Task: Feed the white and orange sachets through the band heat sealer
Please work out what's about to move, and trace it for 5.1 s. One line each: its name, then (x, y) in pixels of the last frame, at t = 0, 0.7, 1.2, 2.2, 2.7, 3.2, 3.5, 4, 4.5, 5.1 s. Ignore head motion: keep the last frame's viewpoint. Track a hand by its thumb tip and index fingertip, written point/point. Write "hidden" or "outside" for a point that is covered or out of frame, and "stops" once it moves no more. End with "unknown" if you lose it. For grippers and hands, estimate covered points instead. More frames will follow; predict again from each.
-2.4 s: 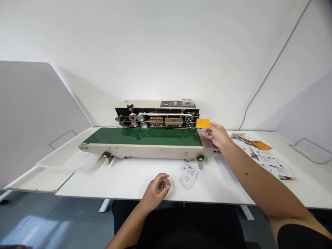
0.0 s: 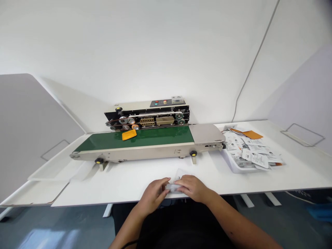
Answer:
white printed sachet: (174, 188) (180, 164) (182, 124) (174, 123) (141, 128) stops
white printed sachet: (181, 174) (181, 174) (181, 174) (181, 174) (179, 176) (178, 174) (178, 182) (177, 189) (179, 191) (174, 189)
left hand: (167, 190)/(169, 179) (165, 190)/(165, 178) (164, 191)/(166, 181) (165, 196)/(167, 184) (168, 194)/(170, 187) (168, 193)/(171, 188) (167, 192)/(170, 183) (169, 192)/(172, 182) (170, 191)/(173, 183) (169, 193)/(170, 181)
right hand: (178, 190)/(172, 185) (185, 162)/(183, 163) (188, 127)/(189, 125) (184, 125)/(188, 118) (184, 181)/(175, 167) (181, 176)/(175, 168) (181, 176)/(171, 174) (179, 177)/(169, 175) (190, 196)/(177, 188) (175, 190)/(172, 188)

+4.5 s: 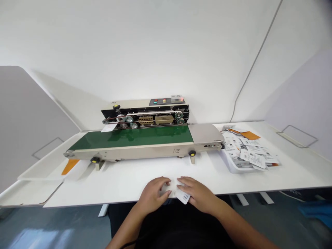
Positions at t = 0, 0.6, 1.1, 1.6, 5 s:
white printed sachet: (178, 192) (173, 189) (184, 150) (181, 124) (99, 135)
left hand: (168, 191)/(171, 183) (167, 193)/(169, 181) (166, 192)/(165, 180) (164, 193)/(165, 179) (163, 192)/(169, 185)
right hand: (188, 196)/(176, 188) (173, 190)/(171, 188) (188, 151)/(185, 149) (185, 126)/(184, 124) unknown

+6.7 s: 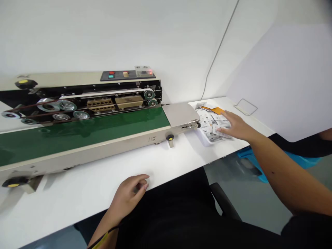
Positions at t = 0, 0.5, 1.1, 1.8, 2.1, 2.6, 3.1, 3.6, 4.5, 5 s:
right hand: (217, 129)/(220, 112) (234, 131)/(221, 118) (225, 130)/(214, 122) (218, 129)/(212, 118) (217, 127)/(213, 117) (217, 127)/(213, 117) (231, 128)/(219, 120) (221, 134)/(213, 121) (222, 132)/(212, 121) (224, 131)/(215, 123)

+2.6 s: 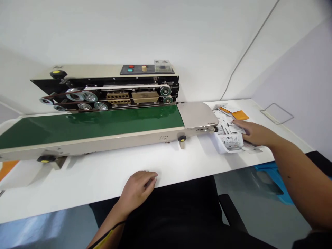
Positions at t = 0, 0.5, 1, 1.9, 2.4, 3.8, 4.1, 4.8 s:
bunch of white and orange sachets: hidden hidden hidden (236, 133) (238, 133) (282, 116) (265, 130) (195, 186)
right hand: (237, 132)/(233, 121) (254, 136)/(240, 125) (241, 141)/(232, 125) (242, 139)/(231, 125) (245, 138)/(235, 127) (266, 116)/(273, 114) unknown

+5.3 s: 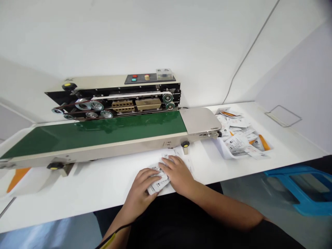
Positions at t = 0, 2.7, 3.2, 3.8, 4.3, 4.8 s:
bunch of white and orange sachets: (165, 174) (163, 167) stops
right hand: (168, 175)/(159, 165) (64, 246)/(78, 233) (143, 200)/(146, 201) (165, 176)/(158, 167) (167, 175)/(159, 175) (162, 184)/(160, 172)

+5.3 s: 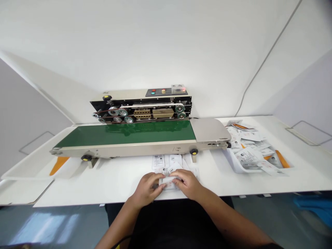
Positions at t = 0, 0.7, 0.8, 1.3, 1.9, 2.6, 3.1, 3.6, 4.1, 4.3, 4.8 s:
white sachet with red mark: (169, 181) (159, 185) (160, 192) (146, 172) (182, 122) (151, 120) stops
white sachet with red mark: hidden hidden hidden hidden (176, 177) (176, 177) (173, 173) (169, 184) (170, 179) (171, 180) (198, 117)
left hand: (164, 183)/(165, 177) (159, 182)/(161, 183) (160, 185)/(162, 186) (157, 183)/(158, 180) (162, 186)/(165, 182) (162, 181)/(164, 173) (165, 177)/(168, 167) (165, 181)/(167, 169) (164, 180)/(166, 173) (163, 181)/(163, 175) (161, 182)/(162, 172)
right hand: (172, 181)/(167, 178) (171, 180)/(169, 177) (171, 177)/(169, 179) (167, 168)/(166, 170) (191, 122)/(194, 122) (184, 149)/(181, 147) (173, 178)/(166, 165) (168, 191)/(162, 170) (175, 174)/(172, 173) (175, 178)/(173, 179) (202, 122)/(201, 120)

